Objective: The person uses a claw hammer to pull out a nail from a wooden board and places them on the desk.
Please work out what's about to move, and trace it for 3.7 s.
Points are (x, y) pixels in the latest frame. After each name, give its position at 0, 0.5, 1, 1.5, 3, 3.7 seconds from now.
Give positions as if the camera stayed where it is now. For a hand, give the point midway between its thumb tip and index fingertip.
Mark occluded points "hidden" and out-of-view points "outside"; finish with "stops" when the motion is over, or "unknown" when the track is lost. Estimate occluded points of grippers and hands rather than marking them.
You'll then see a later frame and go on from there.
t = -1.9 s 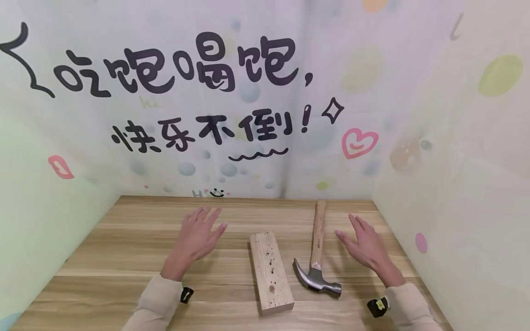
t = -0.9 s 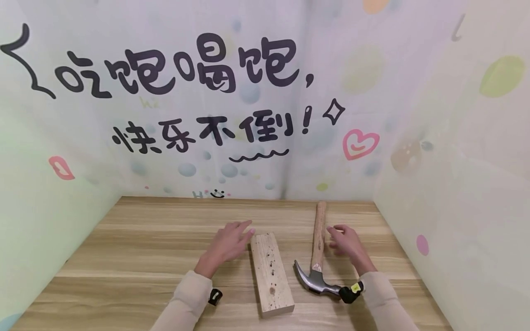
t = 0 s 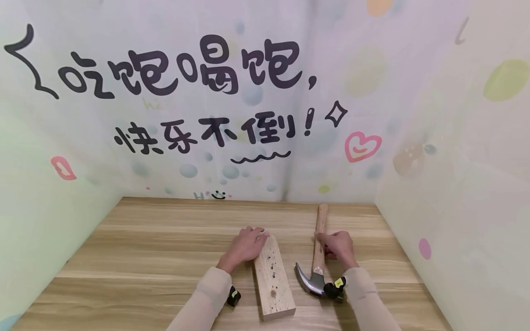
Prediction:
claw hammer with wooden handle: (319, 255) (320, 254) (326, 253) (329, 250) (299, 231) (280, 228)
right hand: (319, 239) (319, 239) (325, 235) (327, 226) (287, 227) (262, 223)

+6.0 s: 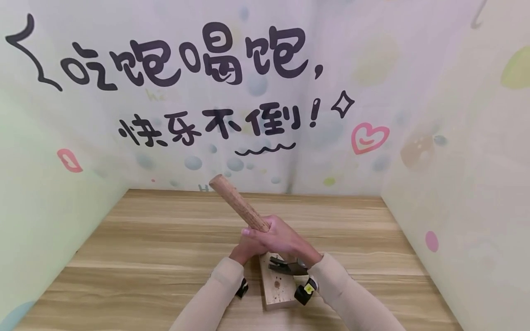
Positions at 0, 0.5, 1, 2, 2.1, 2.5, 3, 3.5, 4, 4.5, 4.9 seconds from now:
claw hammer with wooden handle: (267, 232) (269, 232) (277, 233) (286, 231) (286, 231) (304, 231) (315, 221) (322, 217) (321, 218) (321, 218) (317, 219)
small metal nail: (276, 265) (276, 265) (276, 265) (277, 263) (277, 263) (280, 261) (282, 250) (286, 247) (284, 248) (283, 247) (279, 248)
right hand: (251, 238) (252, 238) (253, 233) (270, 234) (273, 234) (291, 232) (300, 223) (307, 218) (307, 218) (306, 217) (302, 218)

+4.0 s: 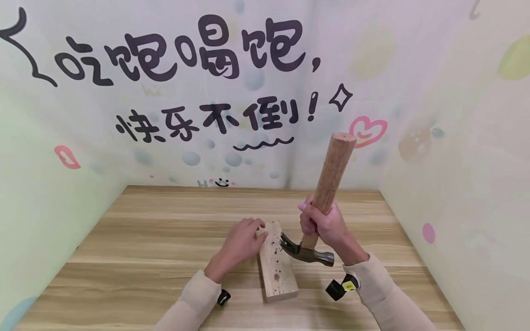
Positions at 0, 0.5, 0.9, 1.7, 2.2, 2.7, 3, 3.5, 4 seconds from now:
claw hammer with wooden handle: (319, 211) (318, 212) (314, 213) (310, 218) (298, 224) (291, 227) stops
small metal nail: (282, 242) (282, 241) (278, 242) (272, 244) (257, 241) (242, 240) (236, 242) (233, 245) (233, 246)
left hand: (265, 230) (280, 246) (281, 250) (274, 247) (257, 243) (240, 242) (233, 242) (230, 246) (230, 247)
right hand: (305, 212) (304, 211) (300, 212) (294, 216) (283, 225) (276, 229) stops

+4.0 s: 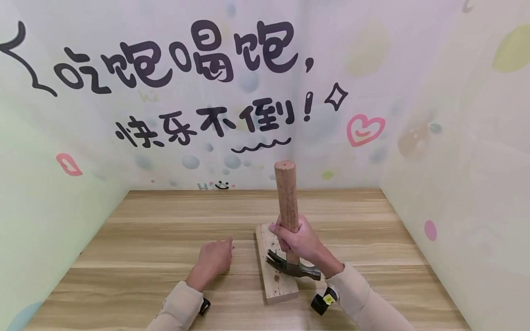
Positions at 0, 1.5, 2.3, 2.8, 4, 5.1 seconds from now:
claw hammer with wooden handle: (290, 229) (293, 228) (277, 222) (263, 221) (270, 221) (278, 220)
left hand: (230, 249) (266, 225) stops
right hand: (274, 233) (277, 229) (261, 228) (248, 228) (254, 226) (262, 224)

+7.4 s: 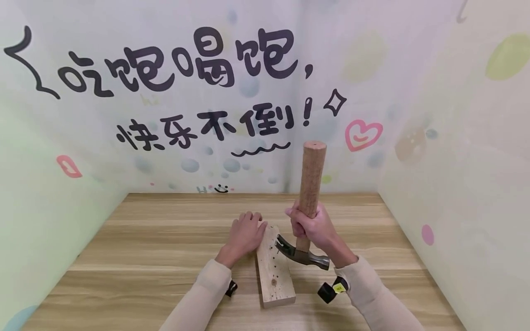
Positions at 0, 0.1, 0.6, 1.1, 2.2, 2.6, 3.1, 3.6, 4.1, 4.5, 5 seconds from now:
claw hammer with wooden handle: (307, 215) (308, 215) (312, 215) (311, 215) (308, 219) (303, 221) (298, 225) (291, 228) stops
small metal nail: (279, 245) (279, 244) (280, 242) (278, 242) (274, 245) (270, 247) (252, 243) (235, 243) (226, 247) stops
left hand: (263, 222) (263, 221) (270, 235) (275, 245) (275, 251) (270, 248) (251, 244) (233, 246) (224, 248) stops
right hand: (291, 216) (292, 216) (296, 215) (295, 215) (291, 218) (288, 220) (281, 225) (276, 229) (273, 232) stops

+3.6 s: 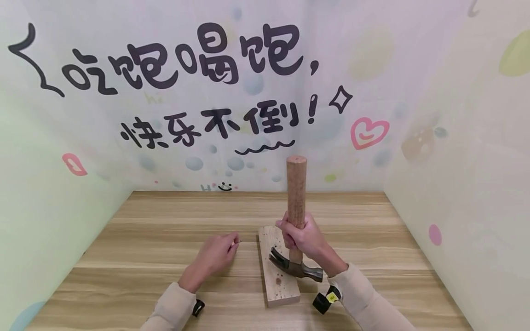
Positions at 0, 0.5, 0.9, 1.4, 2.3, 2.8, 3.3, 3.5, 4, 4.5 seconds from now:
claw hammer with wooden handle: (296, 227) (293, 229) (293, 230) (294, 230) (293, 231) (295, 230) (291, 226) (284, 222) (267, 217) (264, 213)
small metal nail: (239, 242) (230, 246) (230, 247) (229, 249) hidden hidden hidden hidden hidden hidden
left hand: (237, 244) (228, 247) (226, 248) (224, 248) (255, 227) (273, 235) (270, 230) stops
right hand: (281, 228) (278, 231) (277, 233) (278, 232) (276, 233) (278, 232) (276, 228) (269, 225) (254, 218) (249, 214)

